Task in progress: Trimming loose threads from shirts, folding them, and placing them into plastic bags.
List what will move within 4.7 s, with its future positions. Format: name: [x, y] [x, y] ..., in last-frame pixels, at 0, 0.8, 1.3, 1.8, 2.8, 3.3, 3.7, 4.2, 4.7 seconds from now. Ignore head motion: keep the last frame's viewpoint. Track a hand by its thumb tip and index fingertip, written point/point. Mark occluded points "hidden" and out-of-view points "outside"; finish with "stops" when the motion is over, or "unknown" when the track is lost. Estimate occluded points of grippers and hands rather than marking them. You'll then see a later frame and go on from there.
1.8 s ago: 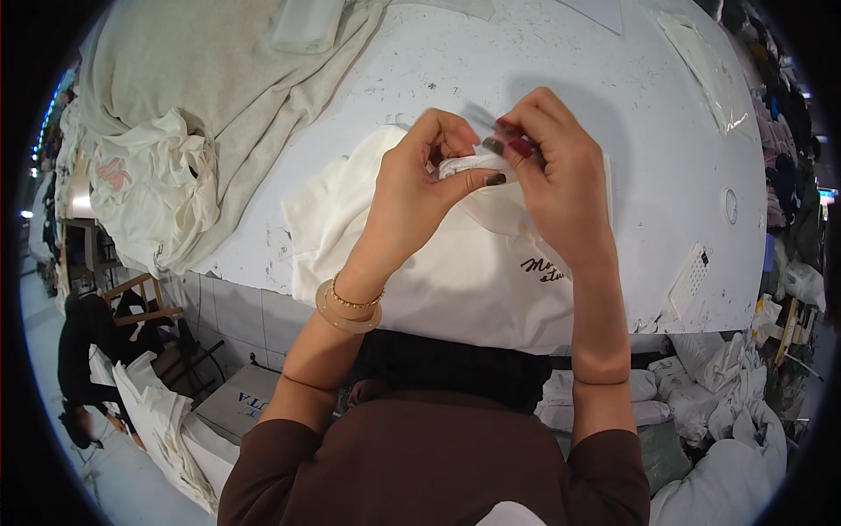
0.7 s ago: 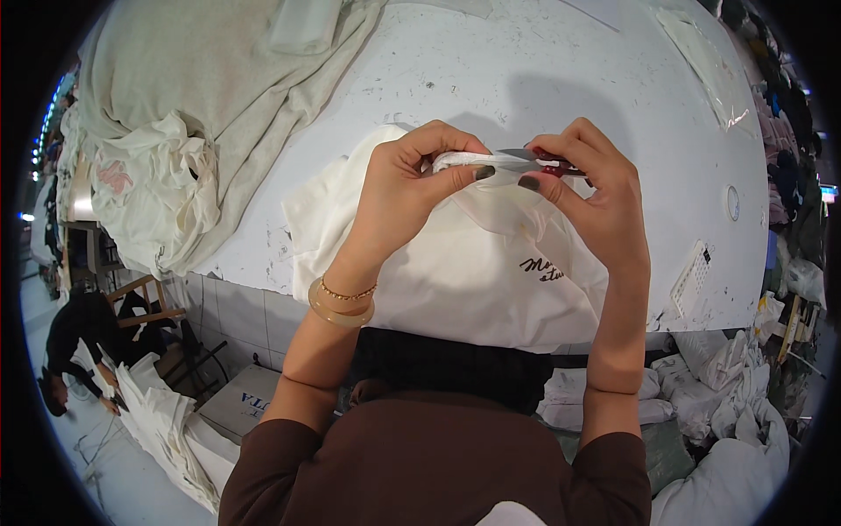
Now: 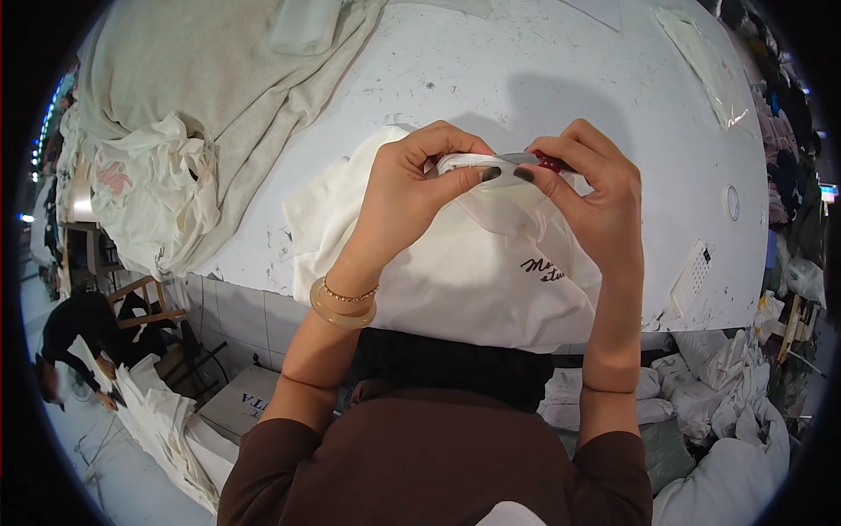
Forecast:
white printed T-shirt: [453, 270] [456, 269] [456, 269] [455, 269] [463, 267] [466, 249] [469, 248] [468, 239] [484, 214]
red-handled thread snips: [541, 162] [551, 162] [557, 160] [566, 150] [567, 130] [630, 167] [578, 182] [583, 176] [630, 114]
left hand: [476, 175]/[482, 160] [485, 172]/[485, 157] [484, 172]/[484, 157] [483, 170]/[484, 158] [483, 157]/[478, 149] [448, 149]/[455, 130] [415, 127]/[443, 110] [429, 150]/[450, 114] [417, 90]/[431, 65]
right hand: [528, 176]/[538, 152] [535, 175]/[546, 154] [537, 174]/[547, 150] [541, 162]/[549, 138] [543, 115]/[547, 117] [618, 161]/[604, 173] [570, 184]/[558, 192] [561, 205]/[559, 194] [606, 119]/[614, 91]

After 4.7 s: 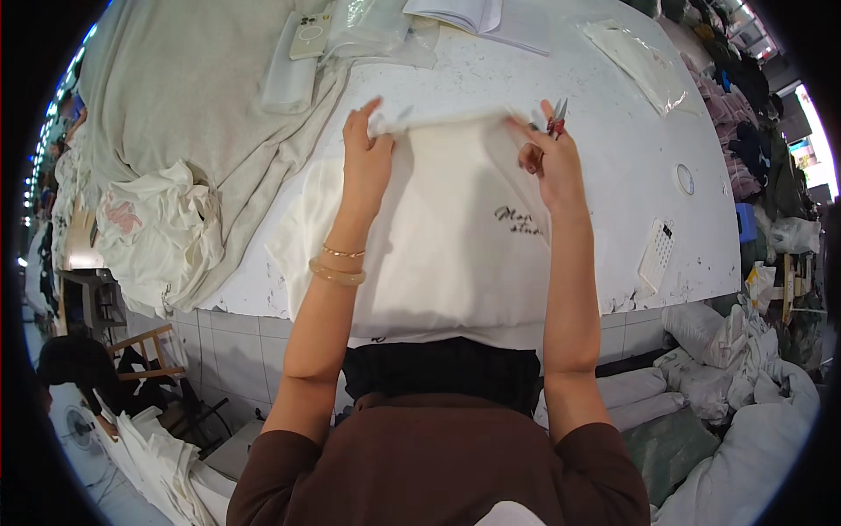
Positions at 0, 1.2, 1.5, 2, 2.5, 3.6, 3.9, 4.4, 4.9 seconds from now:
white printed T-shirt: [447, 230] [453, 230] [453, 232] [503, 220] [503, 211] [471, 232] [462, 228] stops
red-handled thread snips: [557, 122] [660, 210] [667, 212] [611, 214] [484, 233] [456, 145] [467, 182] [460, 181] [446, 173]
left hand: [380, 135]/[388, 114] [321, 216]/[298, 171] [316, 214]/[298, 168] [520, 325]/[556, 292] [415, 252]/[410, 230] [422, 191]/[426, 187] [417, 183]/[421, 183] stops
right hand: [536, 130]/[542, 107] [653, 202]/[659, 206] [659, 203]/[665, 210] [613, 199]/[607, 209] [470, 236]/[476, 237] [447, 157]/[445, 155] [463, 189]/[472, 172] [453, 189]/[460, 173] [435, 171]/[428, 157]

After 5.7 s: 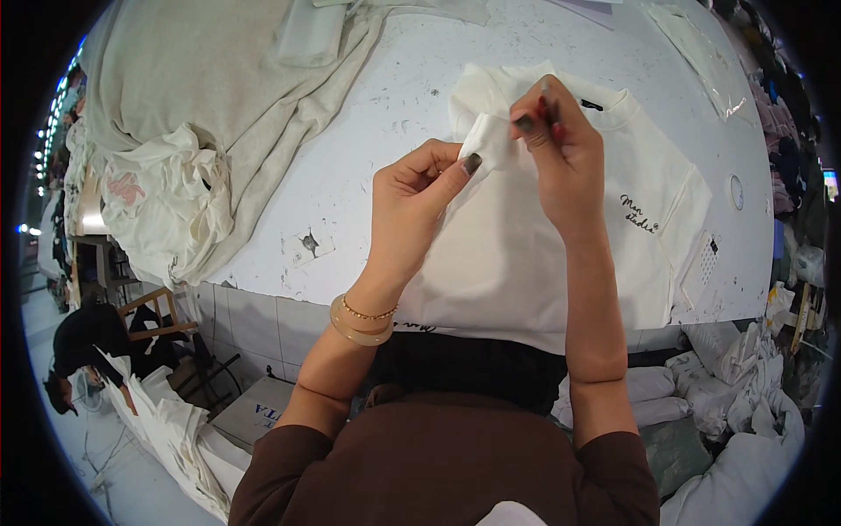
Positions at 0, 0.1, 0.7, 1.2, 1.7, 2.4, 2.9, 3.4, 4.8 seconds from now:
white printed T-shirt: [526, 217] [523, 220] [462, 198] [439, 193] [474, 196] [439, 187] [416, 196] [430, 194] [454, 213]
red-handled thread snips: [552, 118] [546, 137] [639, 210] [643, 215] [677, 260] [591, 203] [502, 144] [656, 142] [614, 190]
left hand: [470, 165]/[478, 156] [420, 142]/[428, 129] [249, 163]/[240, 164] [232, 178]/[226, 185] [300, 146]/[280, 109] [488, 181]/[497, 167] [524, 271]/[539, 238] [517, 259]/[511, 229] [565, 149]/[563, 150]
right hand: [507, 119]/[522, 120] [506, 124]/[528, 130] [621, 198]/[636, 201] [631, 204]/[638, 204] [667, 249]/[661, 249] [584, 202]/[576, 194] [501, 161]/[498, 150] [633, 138]/[632, 155] [606, 205]/[620, 176]

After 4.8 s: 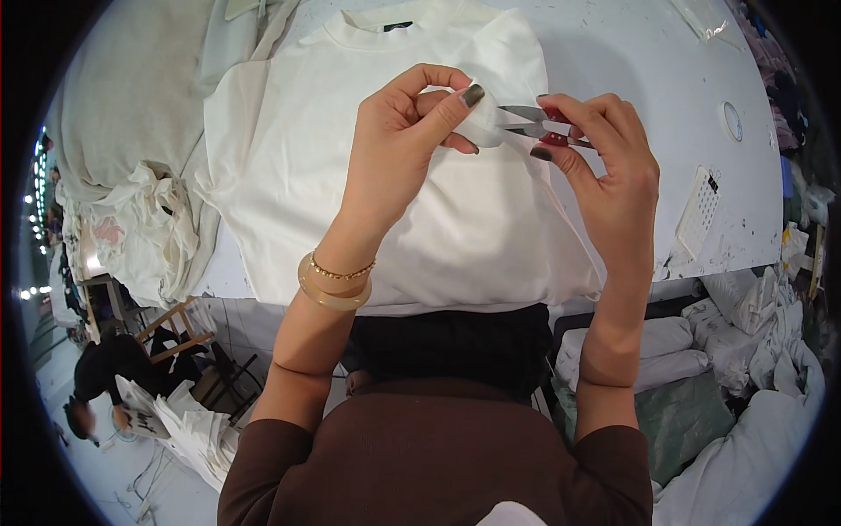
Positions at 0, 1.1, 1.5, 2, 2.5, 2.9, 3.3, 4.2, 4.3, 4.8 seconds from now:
white printed T-shirt: [407, 184] [418, 187] [417, 193] [421, 187] [419, 167] [414, 184] [428, 146] [413, 164] [418, 166] [418, 125]
red-handled thread snips: [549, 126] [569, 118] [567, 118] [578, 119] [673, 192] [707, 130] [661, 33] [659, 251] [660, 220] [664, 175]
left hand: [467, 90]/[473, 92] [471, 89]/[481, 85] [469, 87]/[481, 89] [470, 90]/[485, 91] [219, 229]/[227, 229] [185, 186]/[186, 177] [199, 70]/[202, 64] [253, 262]/[264, 237] [249, 245]/[254, 227] [242, 208]/[248, 203]
right hand: [543, 147]/[553, 108] [515, 129]/[551, 86] [549, 124]/[562, 103] [522, 120]/[551, 94] [653, 189]/[639, 192] [665, 117]/[672, 123] [632, 22]/[646, 33] [653, 250]/[641, 241] [648, 215]/[644, 207] [645, 176]/[645, 173]

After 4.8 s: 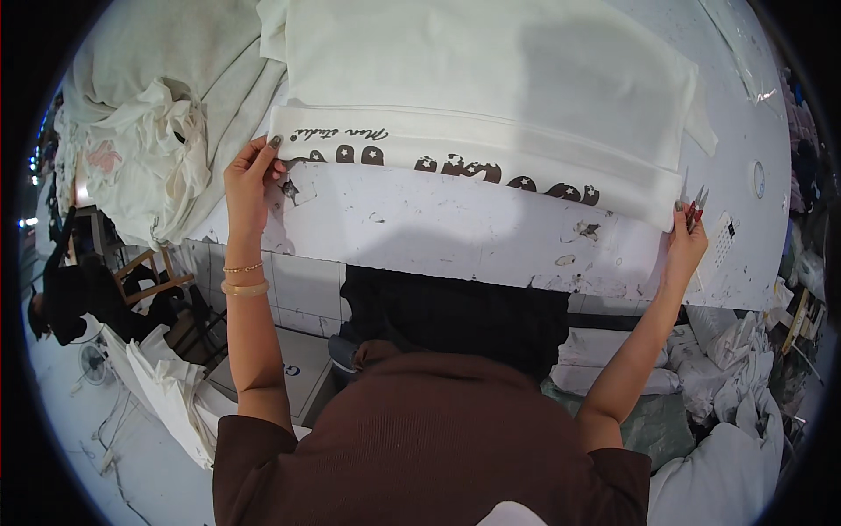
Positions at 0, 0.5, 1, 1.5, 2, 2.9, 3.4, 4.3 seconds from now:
white printed T-shirt: [480, 99] [487, 87] [514, 87] [514, 78] [520, 74] stops
red-handled thread snips: [694, 210] [691, 206] [724, 237] [689, 262] [737, 246] [742, 242] [753, 242] [715, 257]
left hand: [272, 144]/[278, 140] [269, 153]/[274, 143] [297, 126]/[290, 104] [601, 173]/[603, 173] [597, 144]/[601, 153] [611, 142]/[611, 155] [608, 149]/[612, 148] [609, 142]/[613, 154]
right hand: [678, 207]/[676, 203] [665, 203]/[666, 197] [666, 206]/[668, 196] [622, 222]/[632, 203] [650, 207]/[659, 188] [645, 214]/[680, 176] [653, 207]/[687, 173] [638, 189]/[645, 167]

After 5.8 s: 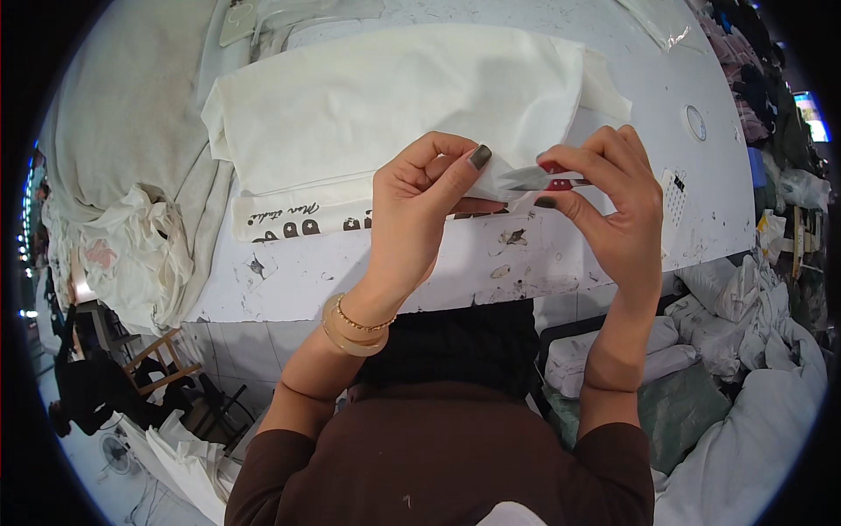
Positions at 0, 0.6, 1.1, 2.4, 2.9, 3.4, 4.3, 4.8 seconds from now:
white printed T-shirt: [407, 118] [424, 126] [412, 120] hidden outside hidden [427, 153] [422, 158]
red-handled thread snips: [549, 178] [694, 157] [688, 132] stops
left hand: [472, 156]/[483, 155] [373, 194]/[384, 181] [233, 69]/[238, 78] unknown
right hand: [545, 197]/[555, 164] [692, 164]/[698, 157] [589, 37]/[589, 42] unknown

